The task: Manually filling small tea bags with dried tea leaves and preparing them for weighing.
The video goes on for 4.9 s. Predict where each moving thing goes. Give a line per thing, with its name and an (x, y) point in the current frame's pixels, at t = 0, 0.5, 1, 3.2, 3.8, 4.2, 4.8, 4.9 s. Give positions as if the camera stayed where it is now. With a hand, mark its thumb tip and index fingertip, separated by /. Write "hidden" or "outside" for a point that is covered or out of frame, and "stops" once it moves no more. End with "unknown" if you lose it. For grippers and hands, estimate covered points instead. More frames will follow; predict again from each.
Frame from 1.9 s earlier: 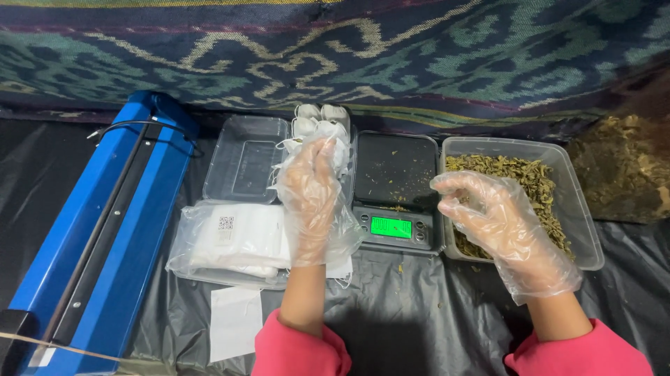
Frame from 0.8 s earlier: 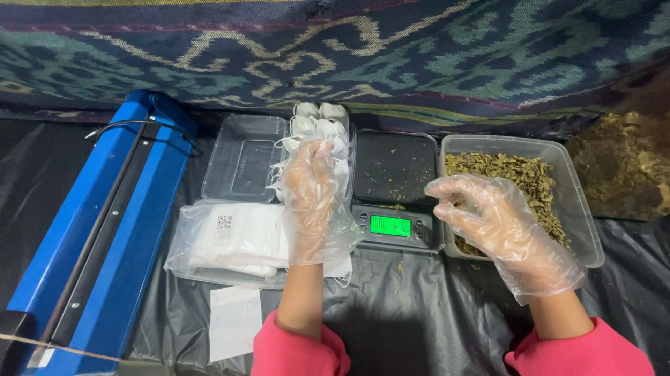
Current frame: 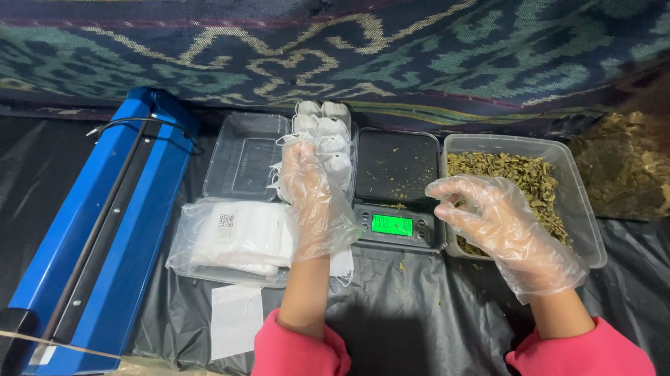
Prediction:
left hand: (305, 151)/(320, 158) (314, 146)/(301, 132) (318, 216)/(346, 180) (359, 214)/(372, 219) (455, 205)/(468, 191) (460, 189)/(471, 175) (453, 185)/(462, 171) (466, 185)/(464, 175)
right hand: (438, 208)/(432, 196) (449, 204)/(442, 191) (476, 204)/(477, 199) (474, 202)/(474, 200) (492, 192)/(470, 182) (478, 191)/(496, 198) (481, 191)/(480, 197) (477, 192)/(475, 196)

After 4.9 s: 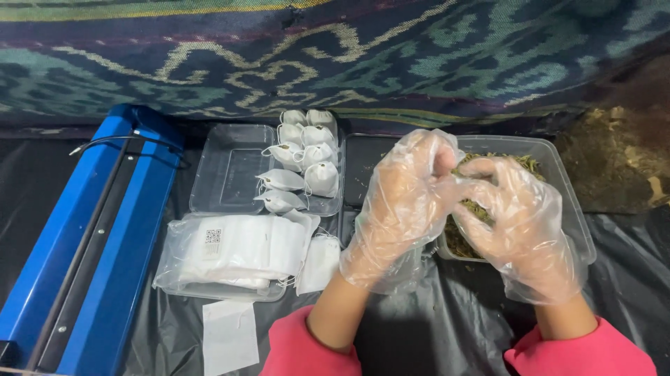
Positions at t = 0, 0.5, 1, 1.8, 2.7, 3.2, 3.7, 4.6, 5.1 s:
open white tea bag: (456, 188) (464, 196) (472, 204) (474, 189) (461, 174) (463, 178) (464, 182) (493, 207) (490, 210)
left hand: (447, 186)/(445, 176) (477, 184)/(472, 168) (487, 243)/(481, 170) (474, 200)/(471, 173) (470, 200)/(452, 152) (479, 206)/(457, 155) (478, 206)/(454, 161) (502, 232)/(479, 203) (500, 231)/(474, 202)
right hand: (461, 192)/(459, 196) (467, 195)/(466, 197) (490, 202)/(476, 197) (506, 189)/(493, 187) (476, 237)/(473, 227) (488, 226)/(481, 225) (483, 243)/(476, 221) (526, 192)/(536, 179) (514, 197)/(517, 184)

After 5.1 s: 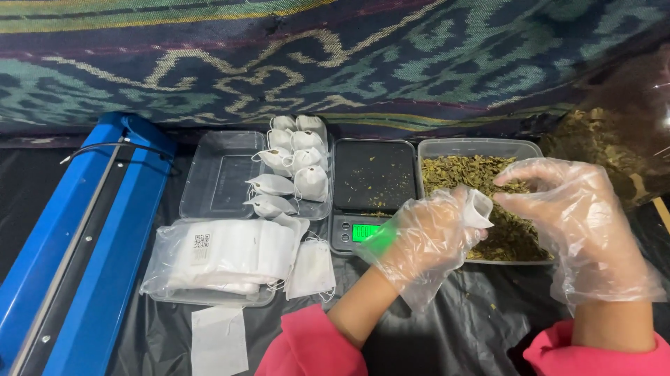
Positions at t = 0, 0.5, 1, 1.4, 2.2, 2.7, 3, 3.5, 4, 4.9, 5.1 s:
left hand: (486, 232)/(461, 204) (482, 234)/(458, 207) (481, 234)/(458, 205) (480, 234)/(459, 206) (472, 223)/(456, 197) (469, 222)/(451, 194) (472, 225)/(453, 194) (478, 222)/(457, 203) (479, 221)/(458, 203) (476, 223)/(457, 202) (475, 223)/(455, 198)
right hand: (497, 197)/(500, 185) (495, 199)/(495, 186) (501, 181)/(492, 182) (500, 195)/(488, 185) (482, 237)/(488, 218) (460, 245)/(464, 235) (476, 236)/(471, 232) (504, 189)/(504, 181) (497, 186)/(491, 181) (508, 187)/(496, 191) (499, 205)/(486, 203)

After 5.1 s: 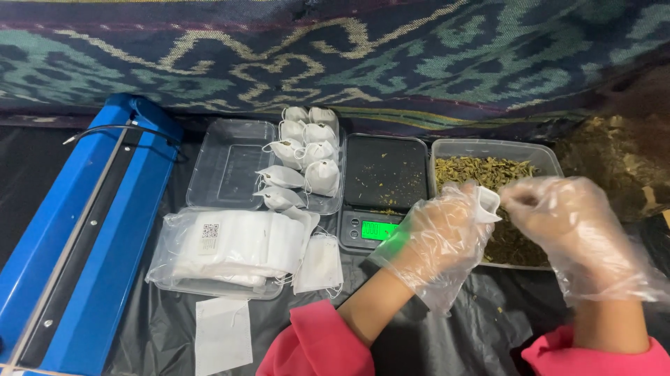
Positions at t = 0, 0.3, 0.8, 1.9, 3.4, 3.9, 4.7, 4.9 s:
left hand: (488, 224)/(469, 198) (484, 226)/(465, 193) (490, 224)/(466, 190) (489, 225)/(468, 199) (490, 225)/(470, 202) (486, 225)/(469, 198) (425, 185)/(417, 170) (423, 187)/(416, 173)
right hand: (514, 207)/(499, 204) (477, 255)/(490, 237) (477, 248)/(473, 239) (500, 187)/(507, 177) (526, 194)/(499, 191) (513, 229)/(488, 219) (487, 213)/(476, 206) (495, 214)/(487, 209)

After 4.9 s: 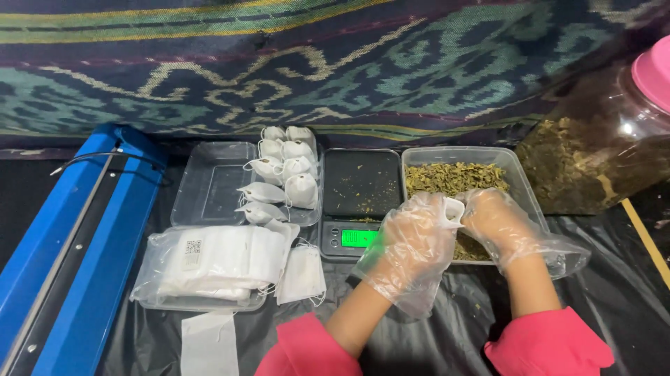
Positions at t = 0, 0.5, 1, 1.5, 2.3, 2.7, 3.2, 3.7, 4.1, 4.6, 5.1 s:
open white tea bag: (451, 213) (443, 210) (442, 218) (445, 226) (444, 227) (446, 226) (444, 227) (445, 226) (446, 227) (449, 226) (453, 226)
left hand: (401, 195)/(394, 182) (461, 221)/(448, 201) (448, 228)/(440, 208) (465, 240)/(440, 213) (462, 240)/(447, 212) (461, 240)/(449, 207) (456, 239)/(445, 203) (457, 239)/(443, 205) (458, 239)/(443, 200) (463, 243)/(442, 203) (471, 247)/(438, 198)
right hand: (462, 217)/(456, 212) (456, 213)/(456, 210) (465, 213)/(464, 211) (447, 240)/(464, 216) (445, 249)/(458, 249) (448, 241)/(452, 238) (468, 209)/(474, 205) (444, 239)/(442, 227) (445, 247)/(457, 251) (471, 219)/(480, 207) (469, 229)/(473, 214)

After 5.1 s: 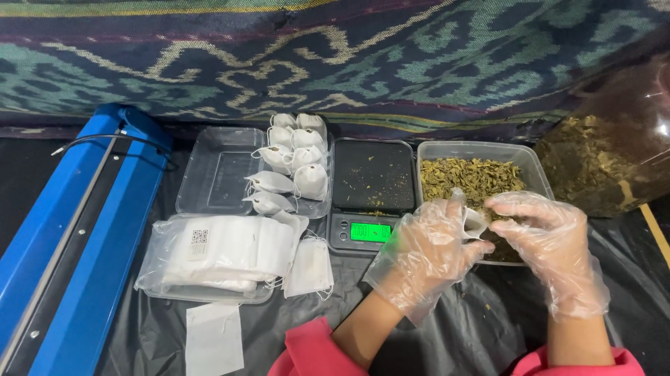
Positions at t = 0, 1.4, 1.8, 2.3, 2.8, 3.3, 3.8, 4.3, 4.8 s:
left hand: (491, 246)/(456, 193) (479, 237)/(461, 203) (479, 237)/(462, 207) (478, 237)/(462, 200) (485, 246)/(460, 187) (473, 239)/(457, 201) (478, 245)/(462, 194) (463, 240)/(467, 192) (468, 229)/(460, 198)
right hand: (490, 227)/(495, 212) (487, 214)/(489, 209) (514, 205)/(501, 208) (484, 212)/(488, 201) (480, 224)/(487, 219) (475, 229)/(482, 225) (494, 213)/(493, 205) (500, 205)/(500, 215) (519, 211)/(487, 214)

